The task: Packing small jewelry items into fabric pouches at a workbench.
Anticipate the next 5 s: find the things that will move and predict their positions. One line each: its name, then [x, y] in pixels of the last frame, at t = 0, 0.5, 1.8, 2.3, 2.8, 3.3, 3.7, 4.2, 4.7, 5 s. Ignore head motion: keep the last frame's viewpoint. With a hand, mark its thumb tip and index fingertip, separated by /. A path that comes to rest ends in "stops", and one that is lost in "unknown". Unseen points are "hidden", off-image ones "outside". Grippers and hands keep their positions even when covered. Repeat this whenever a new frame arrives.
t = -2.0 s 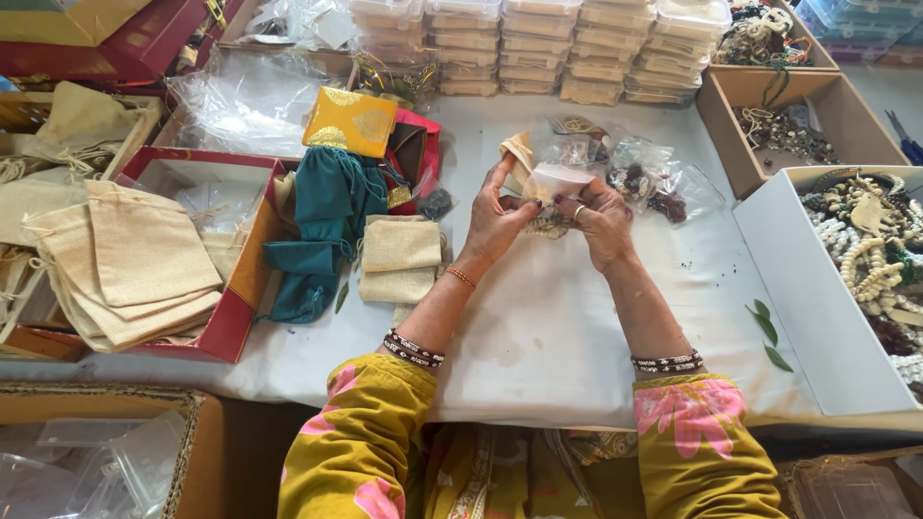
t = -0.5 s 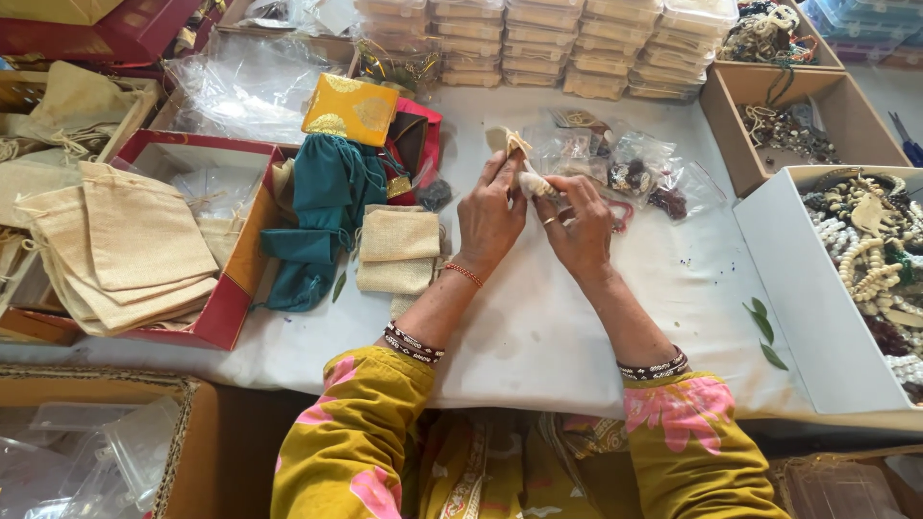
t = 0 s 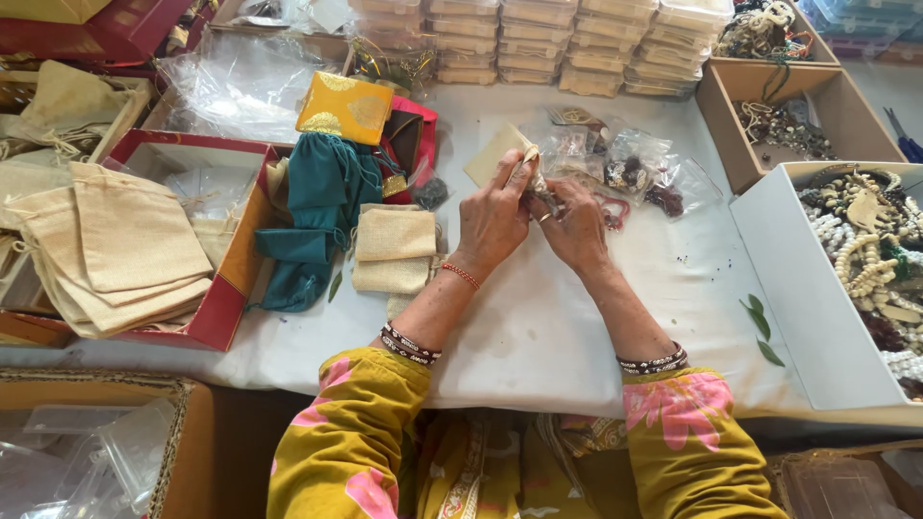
beige drawstring pouch: [502, 156] [517, 162] [531, 220] [528, 199] [552, 182] [544, 191] [548, 212] [540, 214] [540, 195] [493, 191]
clear packet of pale beads: [541, 193] [565, 194] hidden hidden hidden hidden hidden hidden hidden hidden
left hand: [520, 200]/[532, 154] [534, 217]/[560, 181] [507, 178]/[522, 147] [490, 159]/[487, 128] [535, 183]/[520, 150] [531, 182]/[532, 161] [524, 199]/[541, 193] [525, 181]/[531, 172] [528, 202]/[532, 171] [476, 204]/[478, 172]
right hand: [529, 198]/[538, 183] [549, 194]/[558, 194] [547, 195]/[537, 186] [526, 218]/[519, 202] [570, 172]/[561, 160] [550, 193]/[552, 171] [561, 197]/[564, 191] [555, 200]/[557, 193] [575, 170]/[562, 166] [572, 168]/[554, 177]

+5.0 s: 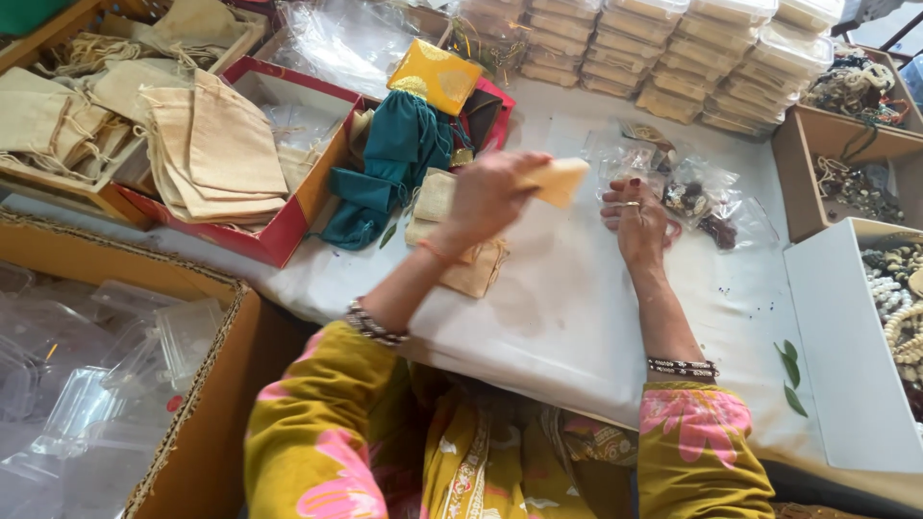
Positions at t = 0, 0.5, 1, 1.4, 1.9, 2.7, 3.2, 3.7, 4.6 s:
beige drawstring pouch: [557, 180] [450, 177] [438, 185] stops
beige drawstring pouch: [236, 141] [236, 141] [236, 141] [241, 132] [347, 110] [618, 153] [620, 148] [600, 154] [575, 141]
left hand: [538, 189]/[548, 158] [434, 201]/[451, 192] [301, 144]/[293, 117] [246, 138]/[196, 92] [306, 100]/[300, 97] [601, 187]/[585, 163] [605, 190]/[600, 171] [574, 167]/[564, 157] [557, 167]/[572, 139]
right hand: [636, 178]/[614, 185] [626, 181]/[607, 192] [616, 184]/[600, 197] [610, 187]/[600, 198] [598, 194]/[599, 197] [608, 192]/[615, 186] [603, 201]/[605, 177] [618, 191]/[616, 185] [606, 213]/[616, 191]

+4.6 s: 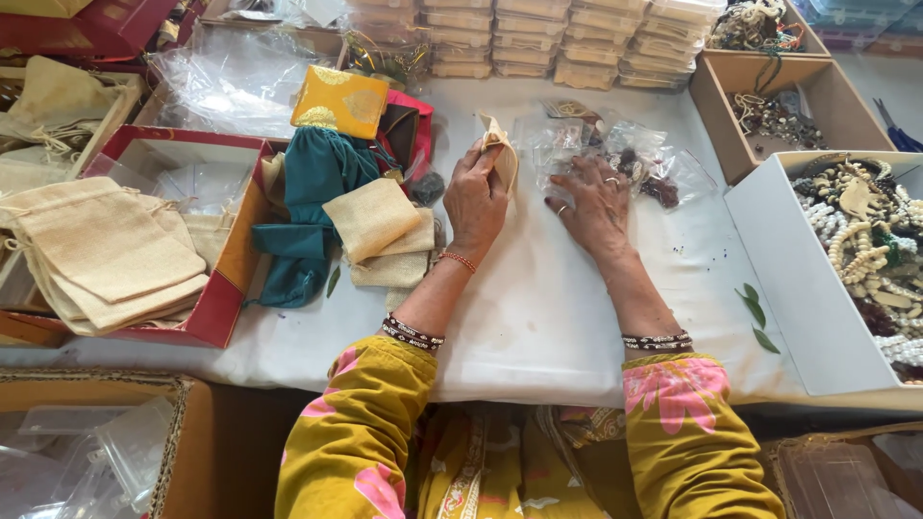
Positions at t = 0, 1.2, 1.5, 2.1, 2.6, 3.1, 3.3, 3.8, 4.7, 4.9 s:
beige drawstring pouch: [499, 150] [510, 149] [518, 151] [507, 150] [515, 145] [520, 148] [500, 155] [538, 193] [564, 155] [567, 168]
clear packet of brown beads: [564, 176] [553, 190] [560, 186] [540, 189] [538, 180] hidden hidden hidden hidden hidden
left hand: [491, 171]/[499, 141] [528, 193]/[528, 165] [533, 206]/[540, 167] [521, 196]/[519, 155] [523, 195]/[528, 156] [532, 200]/[537, 164] [500, 175]/[494, 134] [514, 189]/[535, 175] [525, 166]/[507, 126] [542, 173]/[530, 143]
right hand: [551, 204]/[555, 180] [539, 192]/[544, 170] [536, 188]/[555, 167] [531, 190]/[552, 182] [534, 186]/[542, 171] [543, 187]/[546, 155] [554, 171]/[551, 155] [553, 199]/[546, 158] [612, 153]/[608, 149] [613, 153]/[609, 149]

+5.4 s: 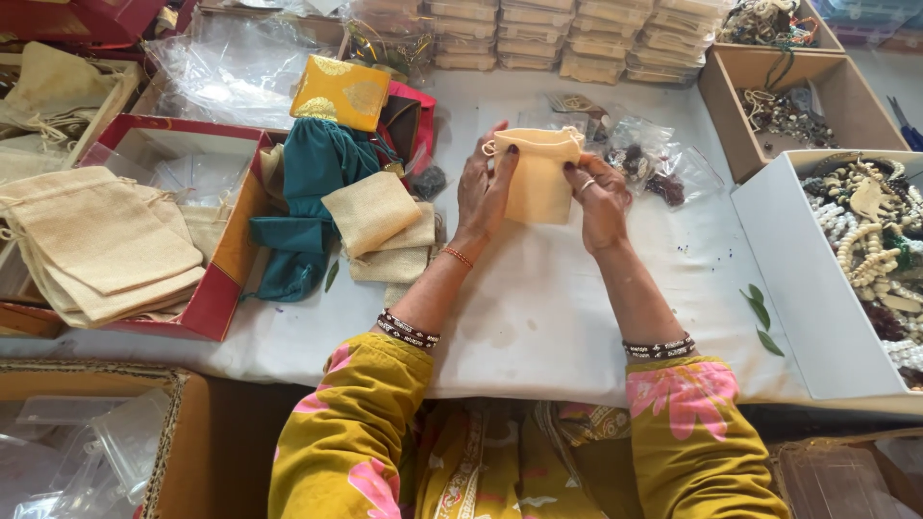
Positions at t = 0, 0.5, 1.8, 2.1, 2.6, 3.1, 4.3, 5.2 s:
beige drawstring pouch: [538, 174] [556, 174] [528, 176] [530, 176] [440, 168] [359, 190] stops
beige drawstring pouch: [102, 228] [102, 228] [102, 228] [102, 228] [102, 228] [102, 228] [113, 213] [462, 160]
left hand: [515, 148]/[507, 126] [544, 177]/[544, 171] [492, 142]/[516, 141] [524, 167]/[519, 149] [421, 147]/[419, 128] [311, 172]/[302, 154] [91, 185]/outside [444, 159]/[478, 131]
right hand: [570, 165]/[565, 157] [589, 156]/[584, 147] [542, 175]/[540, 164] [558, 162]/[546, 161] [540, 167]/[534, 173] [536, 167]/[533, 168] [528, 176]/[525, 182] [524, 191]/[520, 159]

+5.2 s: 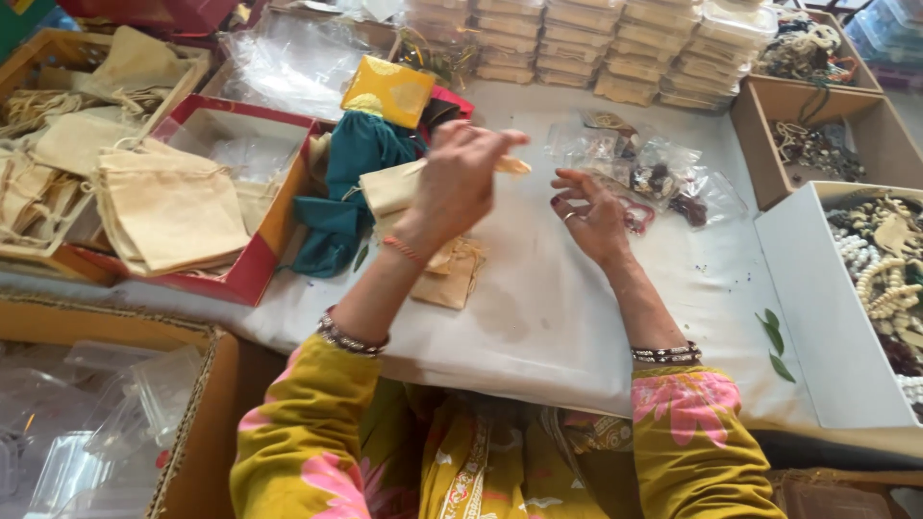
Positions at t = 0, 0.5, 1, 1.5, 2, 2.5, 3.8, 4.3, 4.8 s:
beige drawstring pouch: [508, 164] [547, 145] [558, 165] [548, 164] [514, 137] [519, 133] [528, 139] [524, 142] [518, 142]
clear packet of dark and white beads: [655, 174] [655, 174] [655, 174] [660, 175] [668, 182] [567, 179] [564, 206] [551, 201] [577, 192]
left hand: [488, 164]/[524, 140] [570, 179]/[561, 137] [543, 179]/[537, 164] [539, 181]/[540, 160] [536, 178]/[514, 139] [551, 181]/[528, 138] [542, 183]/[527, 138] [549, 194]/[527, 155] [520, 173]/[521, 154]
right hand: [560, 203]/[559, 172] [569, 210]/[554, 194] [571, 193]/[560, 189] [659, 181]/[672, 167] [656, 195]/[682, 181] [598, 196]/[600, 176] [576, 205]/[576, 195] [568, 216]/[560, 190] [573, 205]/[582, 180]

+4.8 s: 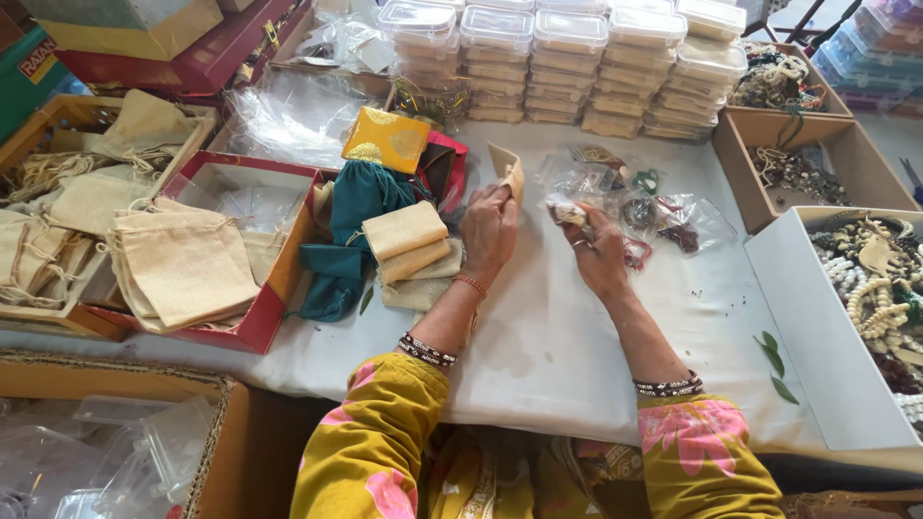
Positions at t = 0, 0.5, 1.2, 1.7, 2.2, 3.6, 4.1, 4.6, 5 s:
beige drawstring pouch: [508, 172] [540, 189] [540, 190] [543, 191] [537, 185] [550, 218] [568, 203] [556, 210] [562, 203]
clear packet of dark and white beads: [568, 216] [539, 222] [540, 218] [560, 223] [541, 212] hidden hidden hidden hidden
left hand: [511, 200]/[512, 182] [528, 224]/[531, 191] [531, 229]/[531, 194] [544, 235]/[556, 207] [536, 220]/[533, 188] [525, 210]/[556, 177] [543, 191]/[533, 166] [535, 192]/[546, 189] [517, 182]/[513, 156]
right hand: [565, 228]/[572, 204] [541, 237]/[542, 212] [544, 233]/[553, 215] [552, 233]/[565, 224] [548, 225]/[570, 208] [575, 220]/[581, 179] [607, 191]/[608, 193] [581, 202]/[576, 194] [583, 206]/[579, 192]

